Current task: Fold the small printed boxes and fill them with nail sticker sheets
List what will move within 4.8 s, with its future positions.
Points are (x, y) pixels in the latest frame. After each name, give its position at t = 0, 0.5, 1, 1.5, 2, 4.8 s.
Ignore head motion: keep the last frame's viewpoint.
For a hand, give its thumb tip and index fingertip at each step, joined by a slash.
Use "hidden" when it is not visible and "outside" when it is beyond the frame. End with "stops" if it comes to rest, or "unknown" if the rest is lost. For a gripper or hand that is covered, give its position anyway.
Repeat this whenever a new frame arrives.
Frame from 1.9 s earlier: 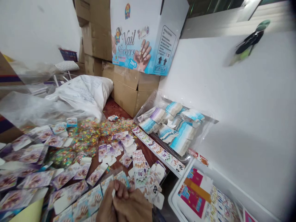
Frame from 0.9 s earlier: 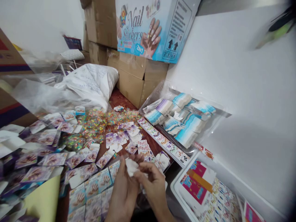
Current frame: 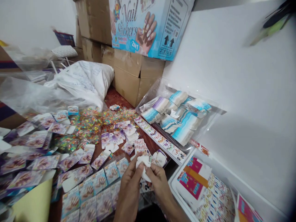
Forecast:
small printed box with white flaps: (144, 165) (140, 170) (144, 172) (145, 176) (144, 179) hidden
left hand: (144, 163)/(140, 154) (141, 164)/(135, 157) (145, 172)/(140, 162) (143, 173)/(140, 165) (144, 176)/(142, 172) (78, 205)/(89, 195)
right hand: (144, 165)/(146, 179) (145, 174)/(147, 188) (148, 175)/(143, 174) (150, 183)/(148, 172) (148, 191)/(147, 174) (144, 152)/(141, 147)

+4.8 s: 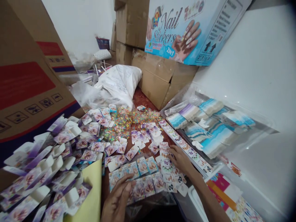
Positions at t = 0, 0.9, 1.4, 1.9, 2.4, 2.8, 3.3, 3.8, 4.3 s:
nail sticker sheet: (165, 157) (154, 166) (142, 159) (142, 160) (142, 158) (141, 161) (141, 164) (143, 135) (138, 133)
left hand: (133, 185)/(135, 180) (152, 144)/(157, 145) (143, 163)/(140, 153) (139, 162)/(141, 161) (140, 161)/(142, 157) (139, 161)/(140, 163) (137, 161)/(137, 166) (135, 150)/(135, 145) (134, 151)/(133, 147)
right hand: (170, 156)/(167, 150) (163, 193)/(156, 197) (144, 149)/(143, 146) (147, 154)/(145, 152) (144, 149)/(143, 148) (145, 158)/(140, 154) (142, 164)/(140, 164) (142, 135)/(139, 137) (140, 135)/(137, 135)

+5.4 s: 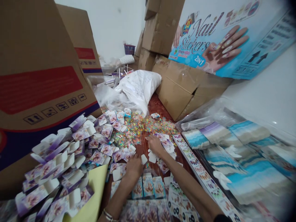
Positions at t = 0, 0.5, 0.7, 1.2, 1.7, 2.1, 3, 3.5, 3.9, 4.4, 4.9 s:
small purple printed box: (143, 160) (137, 155) (143, 152) (141, 155) (143, 157) (146, 159) (141, 162) (140, 163) (141, 164) (147, 165) (148, 167)
nail sticker sheet: hidden (155, 137) (152, 144) (147, 152) hidden hidden hidden hidden hidden hidden hidden
left hand: (142, 165)/(141, 157) (139, 159)/(138, 149) (142, 156)/(141, 146) (140, 160)/(140, 150) (141, 163)/(142, 151) (146, 166)/(143, 152) (143, 169)/(142, 154) (141, 168)/(142, 153) (142, 168)/(142, 154) (146, 170)/(146, 155) (146, 173)/(146, 160)
right hand: (147, 142)/(147, 140) (154, 135)/(153, 139) (152, 145)/(150, 142) (145, 153)/(142, 154) (146, 159)/(140, 157) (152, 165)/(149, 157) (147, 158)/(144, 157) (146, 161)/(143, 159) (147, 164)/(144, 160) (151, 165)/(148, 165) (149, 169)/(144, 167)

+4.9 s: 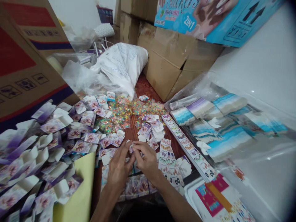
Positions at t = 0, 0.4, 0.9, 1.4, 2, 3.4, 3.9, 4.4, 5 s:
small purple printed box: (131, 149) (160, 146) (161, 146) (161, 146) hidden hidden hidden hidden hidden
nail sticker sheet: (166, 155) (166, 155) (172, 149) (198, 139) (158, 143) (125, 153) (122, 123) (128, 127) (127, 127)
small clear packet of colorful candy: hidden hidden hidden hidden hidden (134, 146) (134, 146) (134, 146) (134, 139)
left hand: (134, 153)/(133, 142) (140, 154)/(138, 143) (160, 163)/(162, 153) (162, 141)/(178, 151) (155, 161)/(155, 150) (135, 156)/(137, 155) (121, 160)/(122, 151) (127, 161)/(130, 153) (125, 161)/(128, 153)
right hand: (136, 149)/(131, 149) (162, 143)/(158, 142) (169, 142)/(169, 137) (186, 158)/(184, 149) (157, 143)/(156, 138) (140, 157)/(137, 154) (131, 124)/(129, 124) (138, 130)/(134, 127) (128, 135)/(127, 135)

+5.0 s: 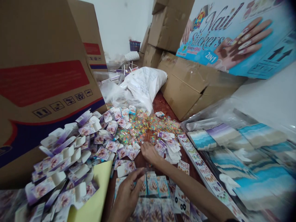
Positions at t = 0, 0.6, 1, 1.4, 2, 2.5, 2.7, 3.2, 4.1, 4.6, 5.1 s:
small blue printed box: (132, 110) (132, 110) (132, 110) (132, 110) (139, 123) (149, 142) (147, 149) (147, 157) (147, 164) (147, 169) (144, 170)
nail sticker sheet: (152, 143) (154, 144) (149, 158) (168, 155) (180, 159) (165, 139) (159, 147) (152, 156) hidden hidden hidden
small clear packet of colorful candy: (153, 156) (153, 150) (147, 162) (168, 155) (178, 156) (162, 140) (155, 149) hidden hidden hidden hidden
left hand: (142, 178)/(144, 170) (141, 165)/(141, 157) (144, 161)/(147, 154) (130, 130)/(132, 124) (140, 108)/(136, 105) (147, 148)/(147, 134) (143, 156)/(146, 143) (138, 166)/(145, 153) (141, 171)/(145, 159) (147, 176)/(146, 158) (146, 178)/(140, 158)
right hand: (143, 150)/(142, 150) (155, 142)/(152, 143) (147, 157)/(144, 157) (169, 154)/(165, 153) (180, 158)/(175, 156) (166, 140)/(165, 138) (158, 148)/(157, 144) (151, 156)/(149, 154) (148, 164)/(144, 167) (159, 172)/(158, 163) (151, 176)/(148, 170)

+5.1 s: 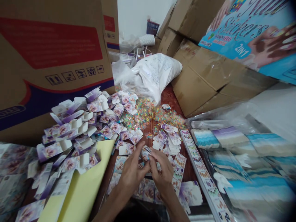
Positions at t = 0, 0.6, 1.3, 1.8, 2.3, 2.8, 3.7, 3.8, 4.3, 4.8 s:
small blue printed box: (146, 154) (144, 153) (142, 152) (146, 152) (145, 150) (161, 144) (124, 160) (126, 163) stops
nail sticker sheet: (179, 170) (179, 170) (179, 170) (179, 170) (179, 170) (179, 170) (179, 170) (179, 170) (179, 170) (187, 175)
left hand: (146, 160)/(144, 142) (143, 159)/(144, 143) (141, 157)/(143, 144) (144, 158)/(145, 144) (146, 156)/(145, 141) (126, 153)/(129, 148) (123, 166)/(123, 165) (123, 166)/(123, 164) (150, 171)/(154, 167) (179, 187)/(182, 188)
right hand: (153, 159)/(151, 153) (149, 155)/(147, 151) (146, 151)/(143, 150) (149, 148)/(146, 147) (149, 151)/(144, 146) (167, 142)/(165, 138) (132, 158)/(126, 158) (138, 156)/(132, 154) (199, 174)/(196, 168) (194, 161)/(192, 161)

